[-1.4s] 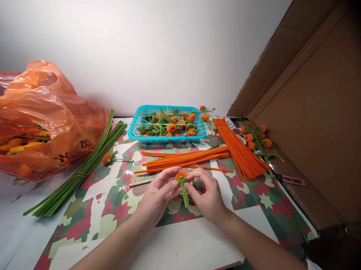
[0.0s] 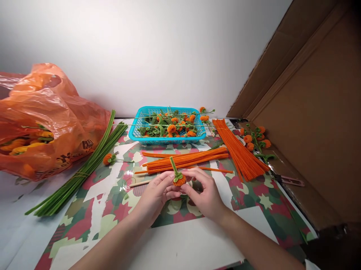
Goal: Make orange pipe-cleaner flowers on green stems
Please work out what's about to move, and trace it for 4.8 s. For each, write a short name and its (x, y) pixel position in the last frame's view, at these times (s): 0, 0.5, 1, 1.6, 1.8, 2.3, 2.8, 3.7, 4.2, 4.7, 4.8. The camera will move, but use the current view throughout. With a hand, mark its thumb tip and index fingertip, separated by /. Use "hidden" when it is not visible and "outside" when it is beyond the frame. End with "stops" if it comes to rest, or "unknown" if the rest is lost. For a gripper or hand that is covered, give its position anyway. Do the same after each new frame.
orange pipe-cleaner flower with short green stem: (179, 178) (185, 181) (185, 181) (187, 181) (188, 180) (188, 182) (188, 183) (189, 191) (185, 185) (186, 190) (186, 190)
left hand: (178, 174)/(180, 175) (183, 179)/(189, 187) (183, 179)/(187, 187) (184, 182)/(189, 175) (186, 184)/(190, 177) (186, 187)/(187, 182) (185, 186)/(186, 182) (186, 190)/(186, 195) (178, 178)/(190, 184) (184, 184)/(189, 190) (185, 186)/(188, 186)
right hand: (184, 184)/(181, 175) (183, 188)/(181, 175) (180, 191)/(183, 171) (184, 186)/(185, 174) (185, 186)/(184, 173) (183, 188)/(182, 176) (185, 186)/(182, 173) (180, 199)/(182, 189) (181, 205)/(183, 172) (180, 198)/(182, 187) (182, 196)/(181, 184)

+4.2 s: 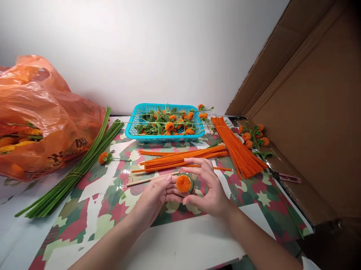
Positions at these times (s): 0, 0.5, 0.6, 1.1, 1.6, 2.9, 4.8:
orange pipe-cleaner flower with short green stem: (183, 184) (184, 189) (184, 189) (172, 176) (169, 179) (173, 180) (173, 180)
roll of green floral tape: (187, 184) (187, 184) (187, 184) (183, 187) (190, 177) stops
left hand: (176, 176)/(188, 182) (182, 182)/(187, 188) (183, 184)/(187, 185) (174, 181)/(173, 174) (168, 187)/(172, 181) (171, 186)/(171, 193) (190, 195)/(173, 198)
right hand: (179, 204)/(181, 171) (179, 197)/(180, 186) (180, 195)/(179, 182) (181, 196)/(184, 191) (182, 197)/(189, 188) (181, 191)/(184, 198) (247, 181)/(243, 189)

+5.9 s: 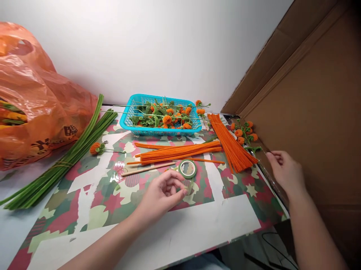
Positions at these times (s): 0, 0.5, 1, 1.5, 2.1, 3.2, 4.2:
orange pipe-cleaner flower with short green stem: (171, 170) (171, 170) (171, 170) (171, 170) (171, 170) (168, 173) (170, 182)
pink utility knife: (271, 154) (272, 161) (274, 169) stops
strip of green floral tape: (188, 191) (190, 191) (183, 193) (184, 191) (181, 187) (171, 174) hidden
left hand: (188, 190)/(182, 185) (181, 193)/(183, 198) (181, 191)/(181, 197) (179, 190)/(179, 197) (177, 187)/(176, 192) (169, 178)/(171, 176) (170, 175)/(170, 180)
right hand: (265, 155)/(264, 157) (249, 158)/(250, 156) (183, 195)/(189, 194) (189, 194)/(191, 193) (182, 194)/(185, 181) (174, 175)/(177, 181) (174, 176)/(174, 179)

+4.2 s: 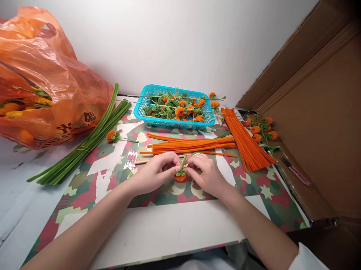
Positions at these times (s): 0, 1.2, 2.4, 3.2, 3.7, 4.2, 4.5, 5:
orange pipe-cleaner flower with short green stem: (181, 173) (184, 181) (181, 177) (184, 167) (185, 171) (187, 171) (187, 165) (187, 171)
left hand: (181, 167)/(180, 172) (187, 173)/(182, 174) (184, 172)/(181, 178) (185, 170)/(185, 164) (187, 167)/(186, 162) (185, 162)/(185, 173) (191, 172)/(187, 161) (188, 164)/(189, 174)
right hand: (184, 168)/(185, 172) (184, 174)/(186, 178) (186, 172)/(183, 173) (190, 165)/(189, 167) (189, 168)/(190, 169) (191, 167)/(190, 168) (191, 163)/(192, 168) (193, 167)/(190, 170)

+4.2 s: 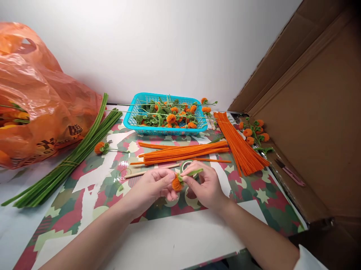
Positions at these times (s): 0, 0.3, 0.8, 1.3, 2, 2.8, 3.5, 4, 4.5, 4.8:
orange pipe-cleaner flower with short green stem: (179, 181) (179, 175) (179, 182) (174, 183) (175, 188) (175, 181) (175, 186) (181, 178) (176, 195) (178, 195)
left hand: (177, 172)/(178, 183) (183, 182)/(179, 171) (180, 174)/(182, 184) (182, 184)/(179, 182) (182, 179)/(177, 187) (177, 182)/(180, 184) (178, 177)/(180, 179) (179, 181)/(180, 187) (182, 186)/(178, 193) (184, 186)/(180, 193)
right hand: (183, 177)/(182, 178) (183, 173)/(185, 177) (186, 177)/(183, 180) (181, 181)/(180, 186) (181, 181)/(179, 183) (182, 180)/(180, 183) (186, 178)/(184, 186) (183, 180)/(185, 185) (184, 180)/(182, 186) (180, 186)/(182, 186)

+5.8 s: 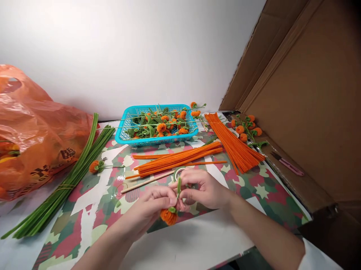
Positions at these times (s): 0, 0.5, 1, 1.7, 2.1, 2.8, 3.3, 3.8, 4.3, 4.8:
orange pipe-cleaner flower with short green stem: (170, 213) (170, 189) (171, 210) (165, 209) (168, 195) (165, 192) (169, 208) (165, 200) (168, 213) (163, 196)
left hand: (180, 199)/(178, 209) (179, 190)/(178, 187) (176, 196)/(177, 206) (176, 194)/(174, 207) (176, 192)/(177, 189) (177, 191)/(177, 194) (175, 193)/(174, 204) (177, 192)/(177, 193) (177, 197)/(177, 209) (174, 190)/(174, 195)
right hand: (178, 194)/(180, 198) (178, 180)/(178, 186) (177, 189)/(177, 194) (175, 189)/(175, 194) (176, 183)/(176, 188) (176, 184)/(176, 189) (175, 187)/(171, 190) (176, 184)/(177, 189) stops

